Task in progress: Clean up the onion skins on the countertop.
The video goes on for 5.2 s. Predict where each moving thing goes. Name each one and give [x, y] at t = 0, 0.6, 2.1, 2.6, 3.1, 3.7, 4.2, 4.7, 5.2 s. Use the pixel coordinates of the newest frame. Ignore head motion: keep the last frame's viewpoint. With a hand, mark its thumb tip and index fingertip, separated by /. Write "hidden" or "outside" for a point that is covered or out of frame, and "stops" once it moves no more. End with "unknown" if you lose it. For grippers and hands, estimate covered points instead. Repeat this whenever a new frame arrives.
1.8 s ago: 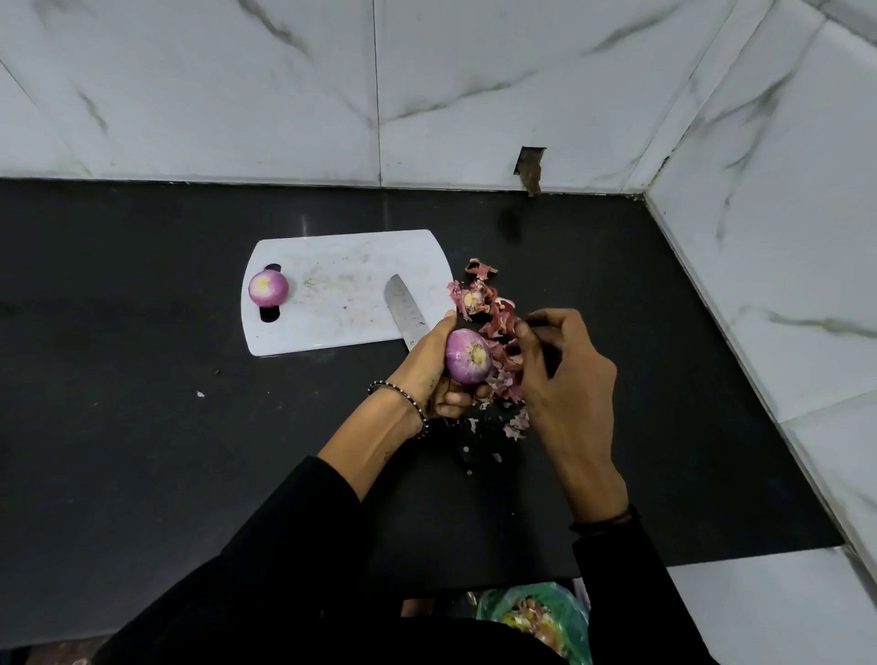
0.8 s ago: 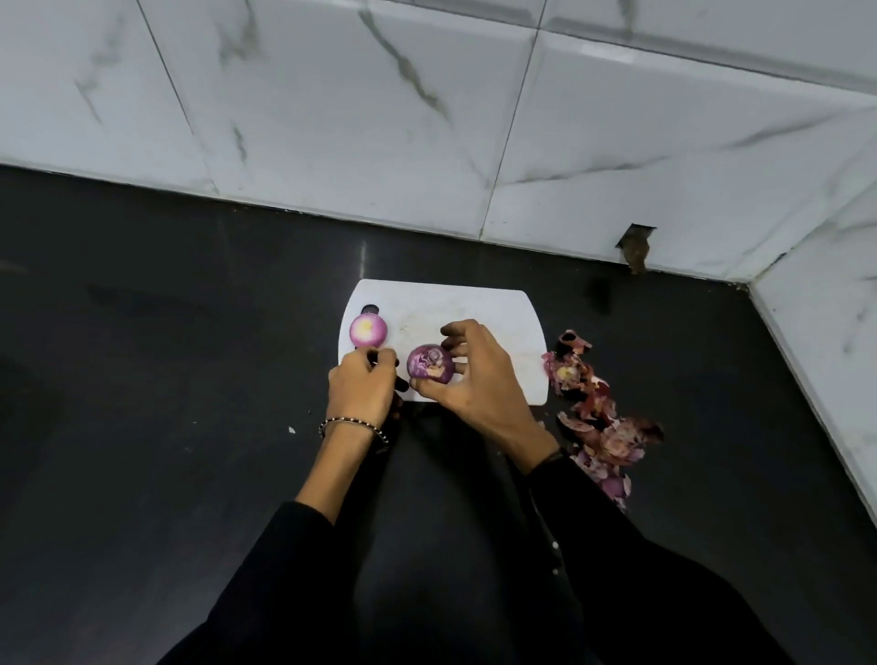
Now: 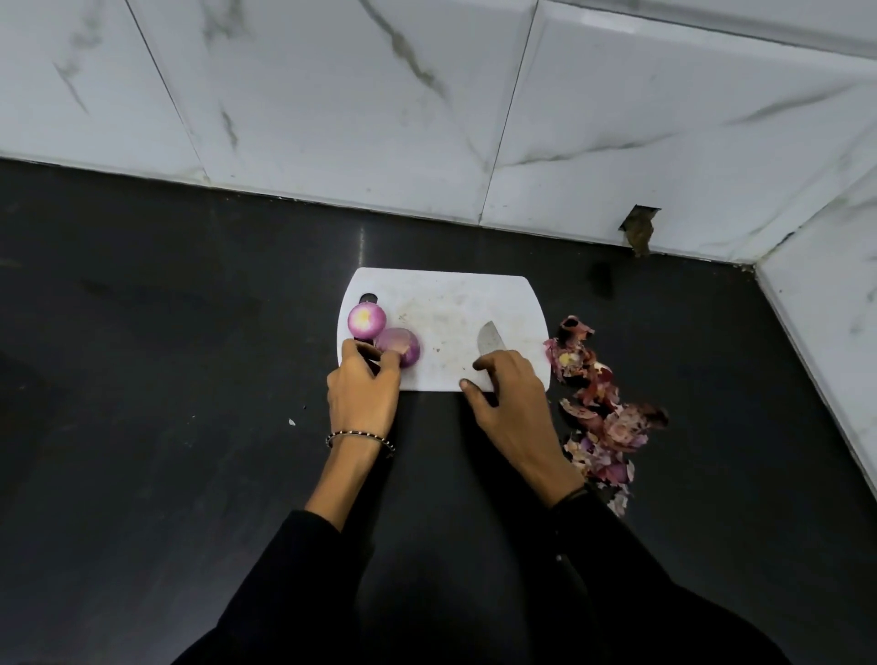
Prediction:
black-handled kitchen knife: [492, 347] [514, 392] [471, 364] [443, 350] [468, 368] [472, 361] [468, 380] stops
pile of onion skins: [600, 409] [600, 409] [600, 409] [600, 409] [600, 409] [600, 409] [600, 409] [623, 451] [638, 491]
left hand: [396, 347]/[386, 356] [487, 396]/[480, 413] [477, 364]/[457, 421] [437, 340]/[436, 392] [462, 359]/[455, 406] [484, 375]/[451, 346] [542, 349]/[532, 331] [597, 386]/[585, 357] [609, 435]/[612, 419]
right hand: [463, 382]/[476, 368] [508, 409]/[523, 398] [550, 411]/[546, 401] [451, 387]/[454, 344] [520, 373]/[551, 347] [518, 366]/[547, 341] [598, 337]/[587, 316] [614, 385]/[584, 369] [646, 440]/[621, 416]

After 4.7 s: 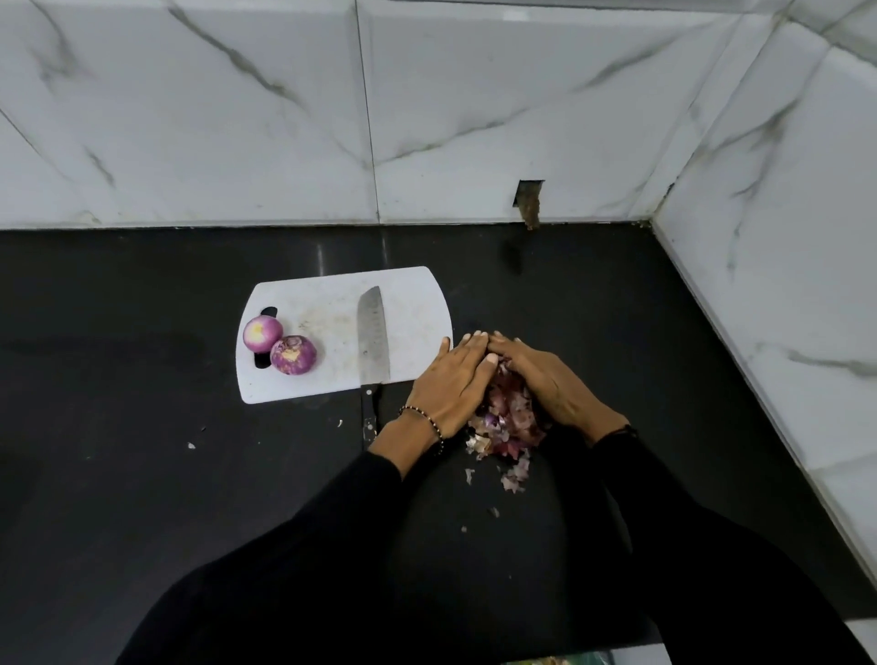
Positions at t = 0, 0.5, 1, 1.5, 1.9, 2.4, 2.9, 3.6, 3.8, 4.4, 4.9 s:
pile of onion skins: [506, 415] [507, 454] [559, 498] [607, 537] outside outside outside outside stops
left hand: [490, 359]/[483, 334] [496, 404]/[506, 387] [513, 426]/[523, 403] [606, 493]/[620, 470] outside outside outside outside outside [567, 606]/[572, 585] [403, 485]/[406, 460]
right hand: [505, 355]/[482, 345] [526, 401]/[510, 383] [519, 434]/[520, 403] [623, 513]/[624, 475] outside outside outside outside outside [577, 659]/[565, 632] [410, 529]/[417, 463]

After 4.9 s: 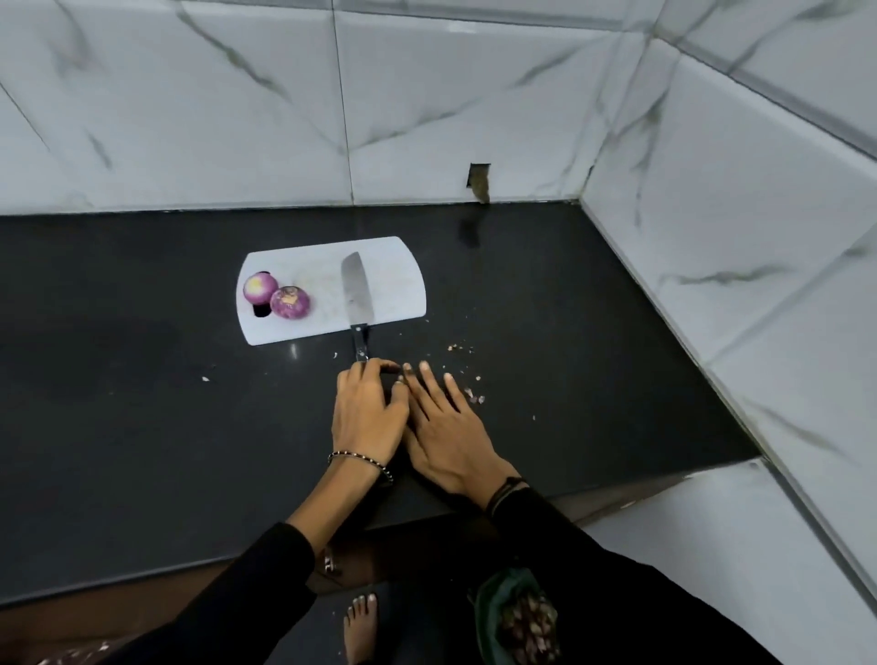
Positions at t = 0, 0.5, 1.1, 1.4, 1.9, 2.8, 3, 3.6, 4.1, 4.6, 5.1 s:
left hand: [395, 380]/[395, 365] [391, 339]/[398, 322] [386, 317]/[395, 303] [413, 333]/[415, 299] [406, 360]/[421, 328] [397, 341]/[414, 306] [399, 345]/[417, 312] [424, 360]/[441, 330] [435, 375]/[447, 341] [493, 443]/[511, 412] [571, 587]/[583, 564]
right hand: [403, 415]/[403, 376] [409, 353]/[431, 320] [400, 309]/[441, 297] [447, 322]/[459, 295] [493, 395]/[518, 357] [396, 373]/[426, 342] [417, 380]/[467, 365] [460, 421]/[476, 381] [469, 424]/[465, 427] [538, 468]/[541, 461] [616, 624]/[608, 609]

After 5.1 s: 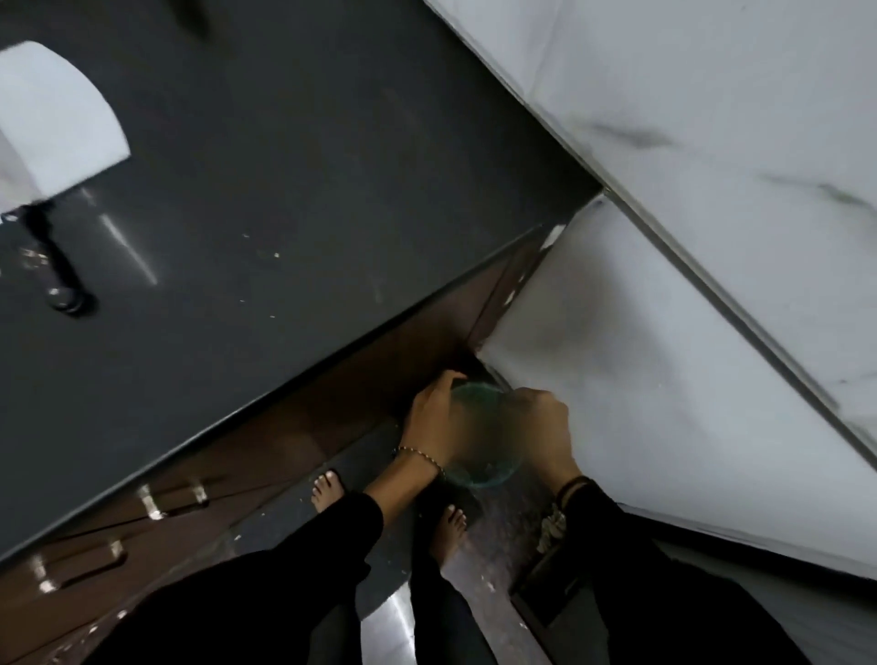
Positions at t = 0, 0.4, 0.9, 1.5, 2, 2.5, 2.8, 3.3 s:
left hand: [453, 405]/[462, 378] [464, 409]/[469, 395] [489, 404]/[491, 391] [386, 300]/[387, 288] [105, 279]/[108, 260] [167, 270]/[174, 256] [192, 269]/[199, 252] [212, 285]/[219, 269]
right hand: [507, 414]/[500, 404] [527, 414]/[514, 411] [524, 406]/[516, 406] [408, 323]/[413, 315] [145, 361]/[141, 289] [250, 318]/[333, 271] [237, 339]/[288, 270] [361, 371]/[441, 328]

